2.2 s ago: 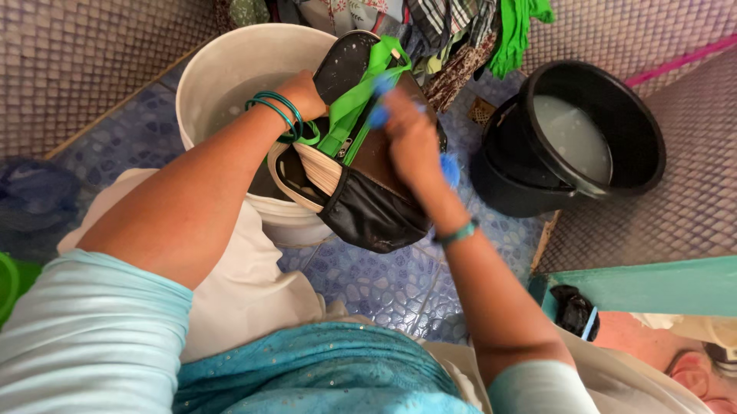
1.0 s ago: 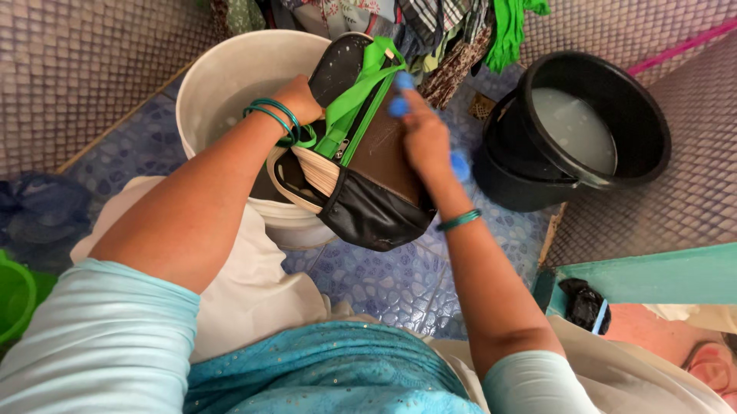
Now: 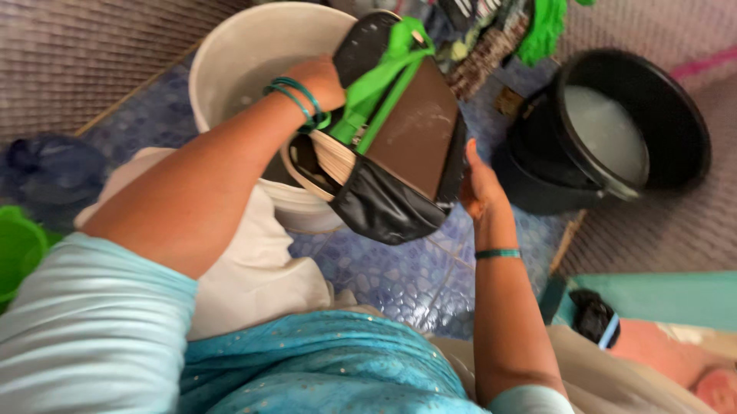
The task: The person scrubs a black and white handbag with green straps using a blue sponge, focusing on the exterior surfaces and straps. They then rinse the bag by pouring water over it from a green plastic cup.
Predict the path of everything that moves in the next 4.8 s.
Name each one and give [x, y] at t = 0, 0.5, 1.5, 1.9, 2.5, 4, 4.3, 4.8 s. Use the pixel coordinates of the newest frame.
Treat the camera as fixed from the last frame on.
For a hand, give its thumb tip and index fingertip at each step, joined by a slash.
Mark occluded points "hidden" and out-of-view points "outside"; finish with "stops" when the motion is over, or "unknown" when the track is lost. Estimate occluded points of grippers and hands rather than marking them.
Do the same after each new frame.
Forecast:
black and white handbag with green straps: [386, 136] [378, 131] [426, 120] [614, 143] [445, 191] stops
green plastic mug: [18, 251] [18, 251] [20, 28] [320, 49] [349, 135] [522, 101] [521, 88] [558, 67]
left hand: [343, 89]/[327, 68] [91, 69]/[28, 35] [6, 95]/[11, 88] [250, 70]/[245, 54] [327, 99]/[320, 105] [517, 130]/[513, 122] [533, 120]/[533, 120] [597, 85]/[601, 81]
right hand: [472, 145]/[450, 149] [462, 141]/[429, 143] [517, 157]/[535, 108] [660, 188]/outside [477, 206]/[500, 190] [488, 135]/[482, 135] [497, 132]/[492, 131] [589, 91]/[574, 91]

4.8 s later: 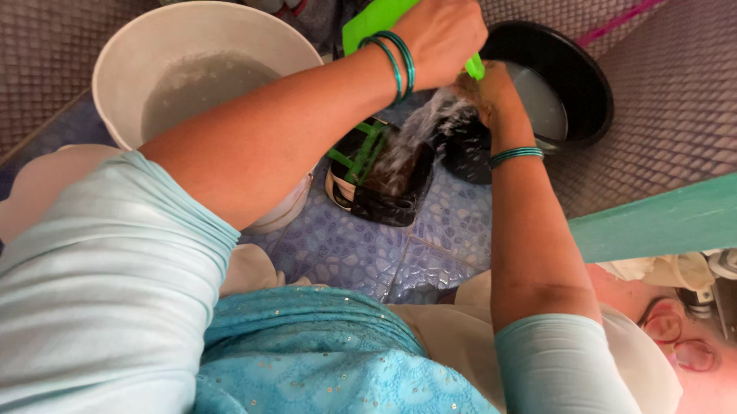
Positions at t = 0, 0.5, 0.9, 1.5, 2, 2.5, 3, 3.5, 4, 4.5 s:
black and white handbag with green straps: [381, 173] [381, 173] [381, 173] [381, 173] [381, 173] [381, 173] [381, 173] [381, 173] [381, 163] [412, 142]
green plastic mug: [391, 29] [447, 87] [496, 181] [501, 161] [492, 161] [474, 135] [491, 142] [485, 146] [481, 151] [492, 149]
left hand: [452, 48]/[454, 45] [491, 79]/[487, 68] [457, 93]/[461, 84] [444, 153]/[441, 159] [448, 135]/[444, 140] [391, 136]/[388, 140] [357, 187]/[342, 189] [341, 189]/[326, 195] [341, 196]/[333, 197] [380, 159]/[371, 146]
right hand: [473, 63]/[461, 65] [481, 103]/[496, 76] [508, 164]/[504, 147] [527, 145]/[511, 130] [510, 135]/[496, 119] [494, 120]/[483, 103] [510, 131]/[505, 117] [508, 144]/[500, 131] [503, 149]/[488, 136] [508, 144]/[495, 131]

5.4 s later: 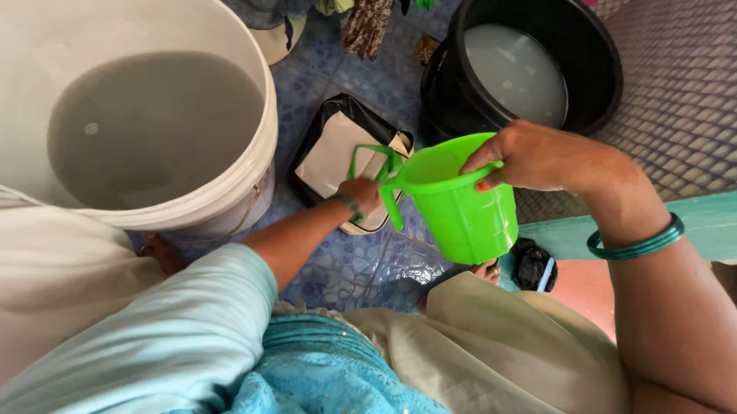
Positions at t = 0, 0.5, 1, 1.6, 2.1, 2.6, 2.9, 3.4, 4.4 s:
black and white handbag with green straps: [349, 161] [358, 181] stops
green plastic mug: [463, 199] [457, 166] [491, 161] [430, 128] [440, 146] [446, 120] [451, 142] [550, 73] outside
left hand: [378, 197]/[370, 198] [403, 109]/[412, 111] [399, 108]/[402, 110] [384, 111]/[386, 112] [372, 124]/[371, 124] [374, 73]/[382, 74] [452, 121]/[453, 90] outside outside
right hand: [474, 190]/[462, 170] [453, 122]/[442, 111] [483, 130]/[480, 112] [452, 66]/[448, 72] [437, 93]/[440, 93] [467, 90]/[468, 81] [468, 107]/[466, 96] [480, 46]/[452, 51] [485, 119]/[478, 111]

